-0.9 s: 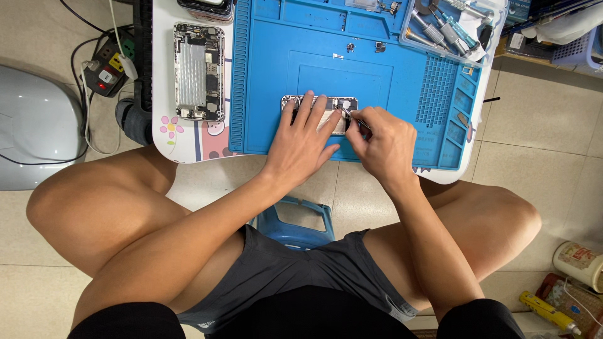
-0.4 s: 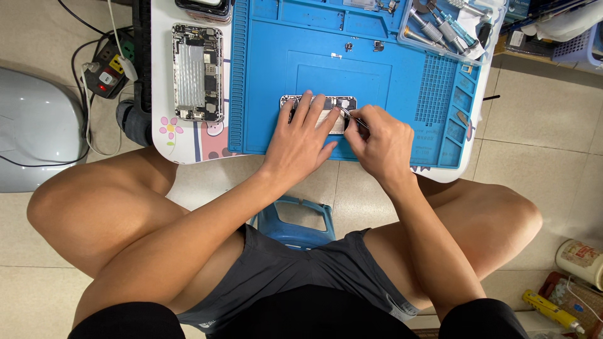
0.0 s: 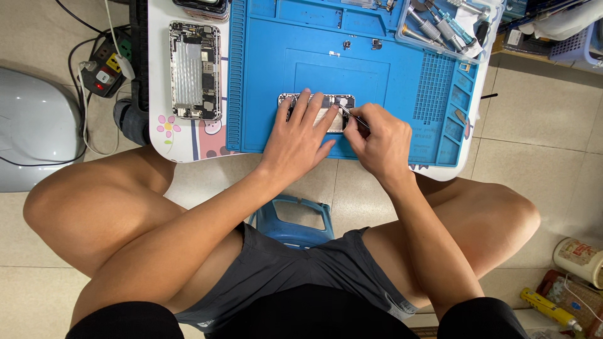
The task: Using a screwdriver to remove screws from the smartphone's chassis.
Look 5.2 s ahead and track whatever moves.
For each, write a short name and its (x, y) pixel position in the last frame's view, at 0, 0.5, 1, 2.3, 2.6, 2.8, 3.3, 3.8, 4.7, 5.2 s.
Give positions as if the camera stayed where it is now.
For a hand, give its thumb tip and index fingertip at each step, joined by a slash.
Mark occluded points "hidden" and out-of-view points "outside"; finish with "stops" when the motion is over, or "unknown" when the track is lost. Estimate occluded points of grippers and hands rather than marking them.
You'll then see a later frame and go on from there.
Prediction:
metal tweezers: (356, 119) (357, 121) (348, 113) (366, 109) (361, 112) stops
right hand: (355, 117)/(352, 116) (354, 118)/(352, 120) (356, 118)/(356, 128) (360, 104)/(357, 99) (350, 105)/(347, 105) stops

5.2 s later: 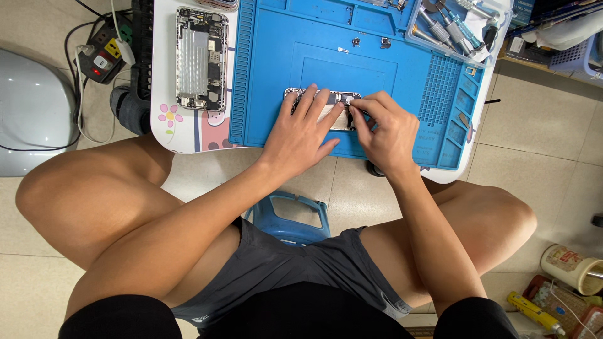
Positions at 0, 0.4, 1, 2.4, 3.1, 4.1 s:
left hand: (339, 139)/(339, 107) (336, 138)/(333, 108) (340, 95)/(340, 93) (334, 91)/(337, 92) stops

